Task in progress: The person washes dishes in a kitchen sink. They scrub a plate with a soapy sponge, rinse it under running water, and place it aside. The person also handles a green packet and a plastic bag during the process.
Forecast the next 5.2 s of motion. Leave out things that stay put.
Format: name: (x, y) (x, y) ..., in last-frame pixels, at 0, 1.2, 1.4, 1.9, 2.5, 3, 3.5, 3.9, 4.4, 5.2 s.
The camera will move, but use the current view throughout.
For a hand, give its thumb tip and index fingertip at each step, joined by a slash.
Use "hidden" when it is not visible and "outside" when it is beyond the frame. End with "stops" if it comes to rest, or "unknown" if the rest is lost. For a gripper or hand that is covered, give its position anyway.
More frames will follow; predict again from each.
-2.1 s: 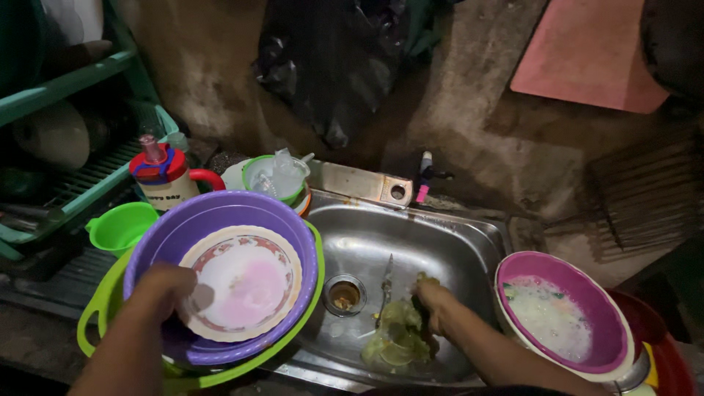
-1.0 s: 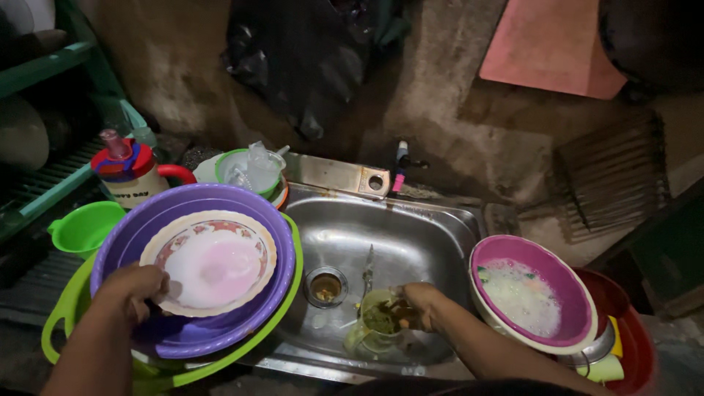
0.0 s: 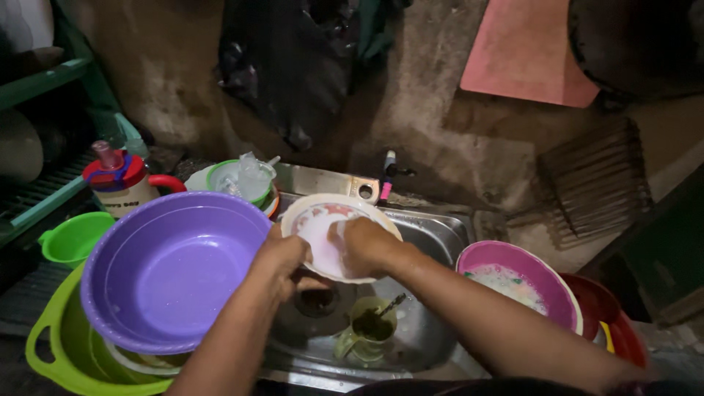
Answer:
white bowl with red floral rim: (339, 236) (372, 245) (373, 251) (377, 271) (377, 291) (382, 290) stops
left hand: (309, 257)/(316, 221) (345, 254)/(344, 237) (346, 263)/(343, 247) (350, 288)/(350, 282) (364, 312)/(365, 313) (374, 300)/(373, 303) (386, 221)/(393, 223) (388, 230)/(397, 231) (409, 239)/(398, 229) (387, 221)/(398, 220)
right hand: (346, 260)/(335, 240) (404, 224)/(405, 219) (418, 198)/(418, 182) (415, 187)/(420, 183) (422, 227)/(418, 227) (392, 229)/(385, 228) (393, 230)/(387, 230) (390, 225)/(384, 227) (388, 221)/(386, 223) (391, 220)/(388, 219)

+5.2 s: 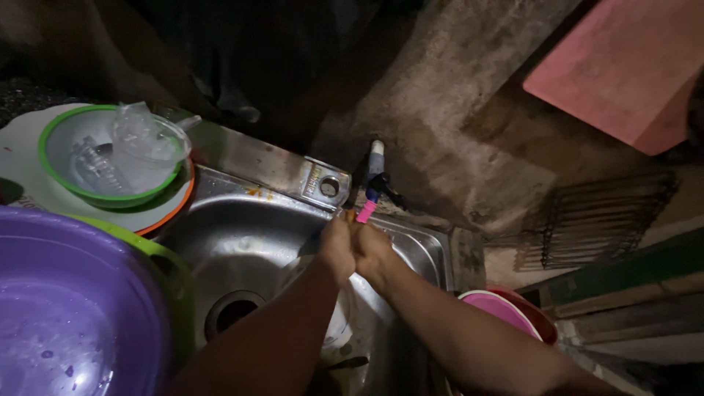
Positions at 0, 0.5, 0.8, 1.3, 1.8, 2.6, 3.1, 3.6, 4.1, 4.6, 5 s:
left hand: (341, 213)/(354, 214) (344, 214)/(351, 215) (356, 219)/(358, 219) (367, 243)/(362, 241) (370, 307)/(364, 286) outside unknown
right hand: (347, 220)/(343, 217) (381, 215)/(389, 204) (400, 202)/(413, 197) (363, 231)/(342, 240) (365, 259)/(354, 244) outside unknown

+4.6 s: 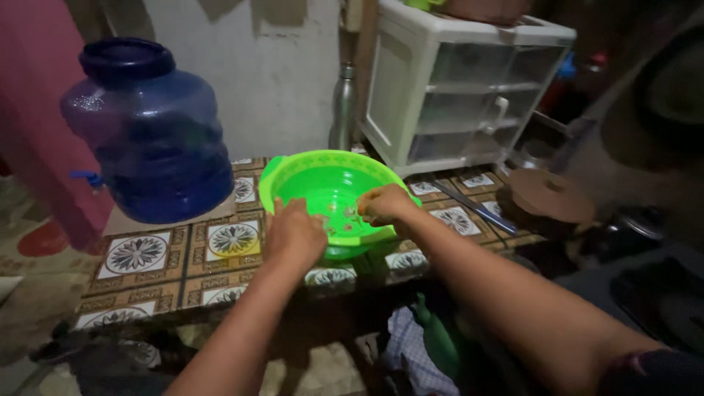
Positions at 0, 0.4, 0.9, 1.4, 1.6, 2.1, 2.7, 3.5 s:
left hand: (319, 219)/(304, 205) (333, 236)/(318, 216) (325, 237)/(311, 220) (326, 238)/(313, 215) (324, 223)/(321, 217) (331, 232)/(327, 217) (312, 285)/(292, 247) outside/(318, 370)
right hand: (362, 211)/(360, 210) (359, 248)/(360, 247) (356, 234)/(356, 232) (346, 228)/(333, 220) (347, 214)/(342, 209) (369, 254)/(365, 245) (368, 271)/(381, 240) outside/(438, 380)

